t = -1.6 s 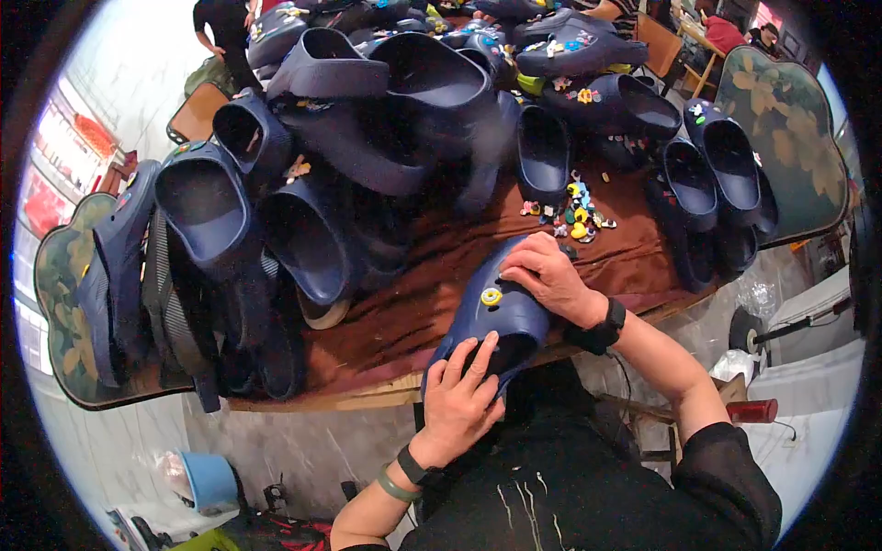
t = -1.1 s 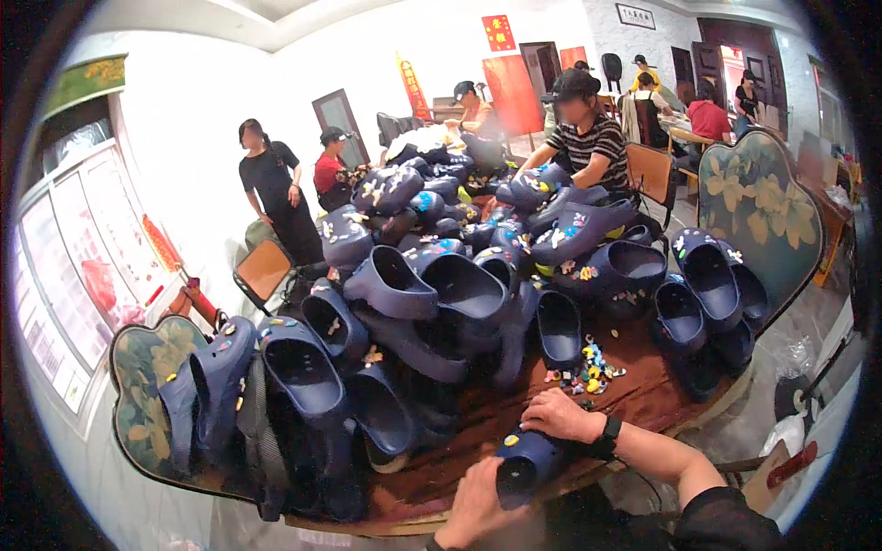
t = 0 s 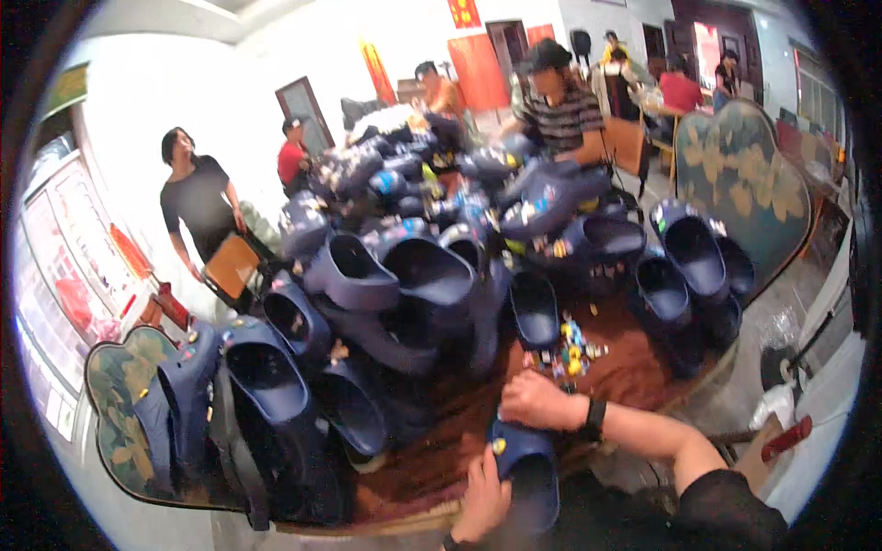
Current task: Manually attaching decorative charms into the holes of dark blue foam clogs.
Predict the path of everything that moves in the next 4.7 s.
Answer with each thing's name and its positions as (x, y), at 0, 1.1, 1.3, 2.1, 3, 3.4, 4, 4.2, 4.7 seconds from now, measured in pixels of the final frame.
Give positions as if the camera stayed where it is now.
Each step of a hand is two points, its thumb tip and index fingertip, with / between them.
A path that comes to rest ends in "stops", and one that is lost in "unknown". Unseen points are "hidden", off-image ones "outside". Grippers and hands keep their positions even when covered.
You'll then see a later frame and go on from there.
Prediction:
right hand: (507, 416)/(511, 413) (508, 412)/(513, 402) (509, 411)/(504, 388) (513, 412)/(515, 403) (520, 406)/(520, 403) (520, 405)/(519, 400) (522, 410)/(506, 389) (522, 416)/(507, 394) (523, 404)/(519, 398)

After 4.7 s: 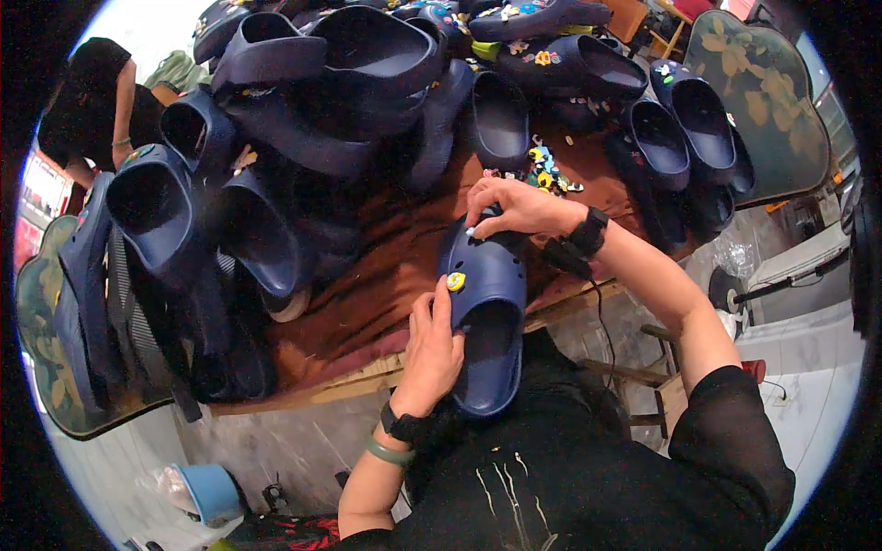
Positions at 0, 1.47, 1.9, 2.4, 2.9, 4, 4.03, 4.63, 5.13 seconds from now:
dark blue foam clog with round yellow charm: (484, 314) (482, 317) (482, 317) (480, 307) (451, 290) (453, 307) stops
small grey-white figure charm: (471, 233) (471, 246) (472, 246) (463, 237) (414, 245) stops
brownish-pink square charm: hidden hidden hidden hidden (497, 219) hidden hidden hidden (421, 232)
left hand: (453, 333)/(440, 279) (451, 338)/(441, 281) (448, 338)/(441, 279) (450, 337)/(434, 282) (496, 371)/(444, 301) (439, 341)/(435, 287) (440, 341)/(436, 287) unknown
right hand: (477, 239)/(473, 231) (477, 248)/(471, 238) (474, 249)/(462, 237) (478, 227)/(466, 215) (509, 207)/(509, 196) (442, 252)/(425, 243) (443, 252)/(426, 242) (424, 233)/(421, 228) (430, 243)/(423, 235)

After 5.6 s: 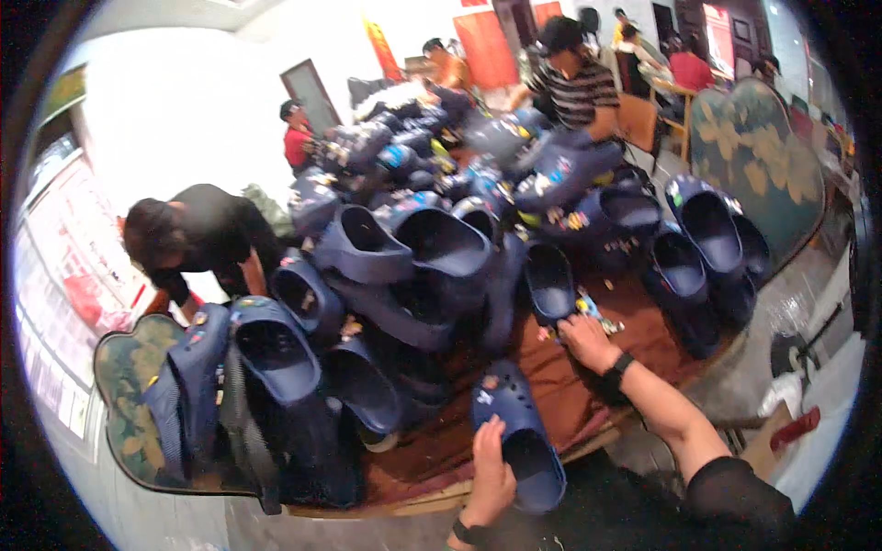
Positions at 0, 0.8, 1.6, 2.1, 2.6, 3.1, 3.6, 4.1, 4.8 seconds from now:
dark blue foam clog with round yellow charm: (515, 431) (519, 426) (514, 416) (513, 416) (512, 424) (512, 412) stops
small grey-white figure charm: (485, 397) (493, 386) (495, 390) (493, 389) (492, 397) (506, 383) stops
brownish-pink square charm: (489, 382) (502, 371) (501, 375) (502, 376) (501, 381) (521, 373) stops
white square charm: hidden (555, 341) hidden hidden (520, 376) (535, 380) stops
white and purple figure charm: hidden hidden hidden hidden hidden hidden (557, 346) (530, 422) (529, 419)
left hand: (500, 465)/(501, 424) (543, 467)/(508, 424) (569, 479)/(532, 428) (571, 474)/(537, 424) (572, 476)/(542, 425) (517, 481)/(484, 421) (516, 481)/(478, 422) (514, 482)/(482, 423) (523, 475)/(488, 426)
right hand: (567, 335)/(562, 330) (562, 351)/(558, 340) (537, 387)/(523, 371) (534, 390)/(538, 386) (542, 389)/(526, 363) (593, 356)/(590, 343) (567, 354)/(562, 347) (534, 428)/(533, 419) (529, 425)/(534, 418)

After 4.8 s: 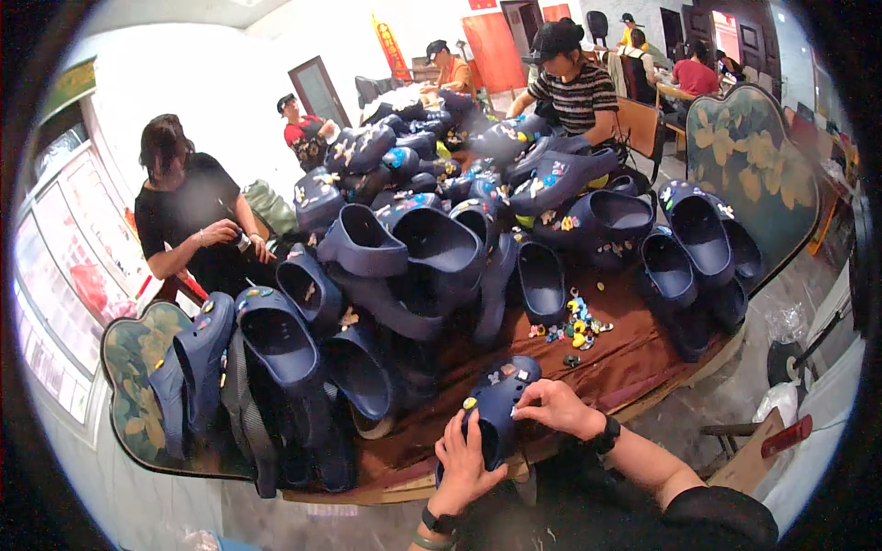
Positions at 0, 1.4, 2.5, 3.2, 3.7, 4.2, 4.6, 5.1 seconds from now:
left hand: (508, 465)/(475, 415) (495, 434)/(487, 438) (501, 462)/(460, 412) (509, 461)/(466, 414) (503, 460)/(462, 410) stops
right hand: (515, 416)/(520, 409) (538, 409)/(532, 397) (522, 399)/(518, 396) (526, 393)/(520, 384) (530, 397)/(520, 384) (533, 408)/(516, 386) (531, 401)/(515, 388) (543, 398)/(516, 386)

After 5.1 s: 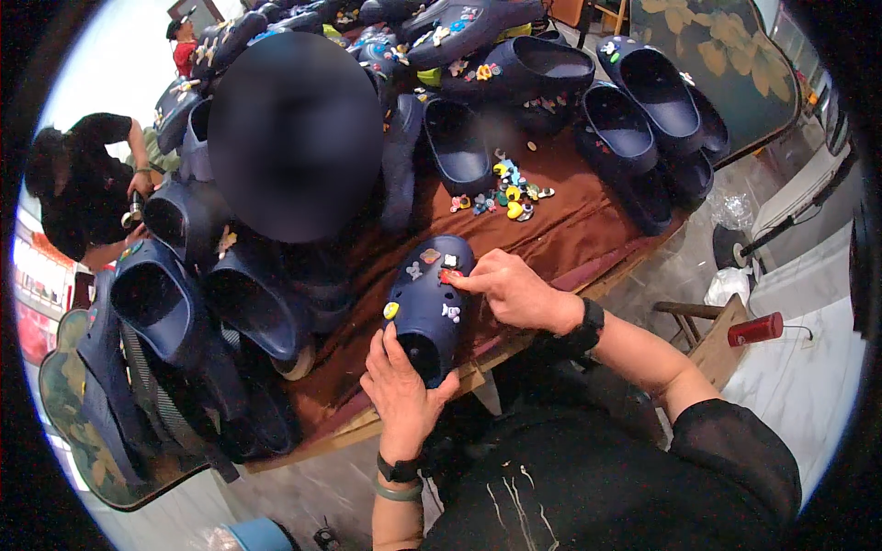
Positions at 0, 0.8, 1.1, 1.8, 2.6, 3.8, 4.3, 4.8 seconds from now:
dark blue foam clog with round yellow charm: (429, 306) (432, 304) (434, 304) (428, 304) (428, 300) (721, 46) (705, 85) (742, 70)
red charm: (449, 277) (456, 276) (455, 275) (450, 275) (448, 270) outside (694, 25) (747, 30)
left hand: (450, 375)/(388, 325) (448, 377)/(386, 326) (451, 376)/(387, 324) (455, 377)/(392, 326) (450, 368)/(382, 322) (433, 344)/(430, 331) (404, 331)/(408, 325) (398, 335)/(401, 329)
right hand: (488, 292)/(452, 282) (526, 214)/(528, 207) (528, 221)/(526, 215) (455, 296)/(458, 263) (451, 294)/(450, 234) (732, 88)/(727, 68) (739, 88)/(744, 81) (739, 224)/(745, 194)

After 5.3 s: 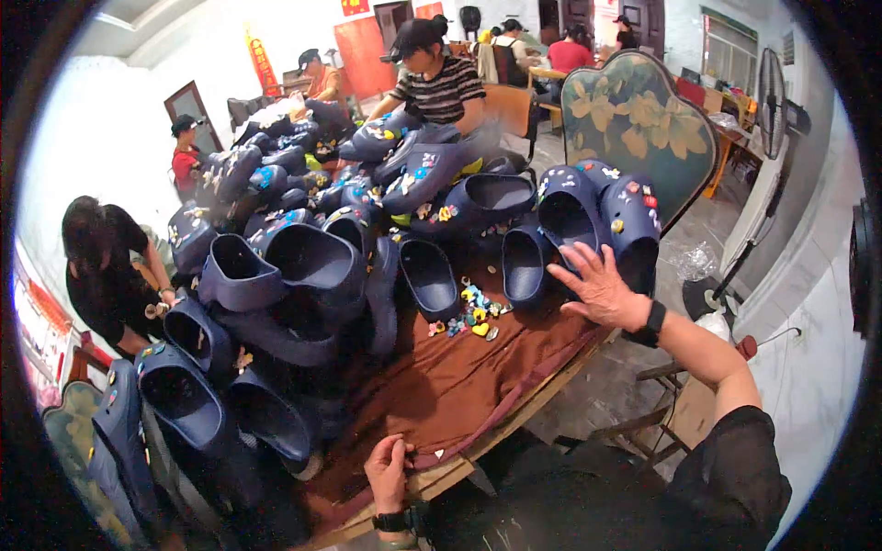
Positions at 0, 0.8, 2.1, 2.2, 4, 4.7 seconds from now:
dark blue foam clog with round yellow charm: (631, 231) (637, 268) (587, 185) (591, 185) (575, 190) (563, 185)
dark blue clog with green and white charms: (571, 216) (559, 237) stops
left hand: (398, 443)/(399, 437) (418, 454)/(417, 444) (461, 476)/(457, 460) (466, 475)/(462, 457) (576, 387)/(568, 358) outside/(362, 536)
right hand: (567, 311)/(555, 265) (648, 257)/(637, 233) (605, 159)/(598, 147) (604, 161)/(598, 149) (588, 192)/(580, 171) (467, 235)/(459, 203)

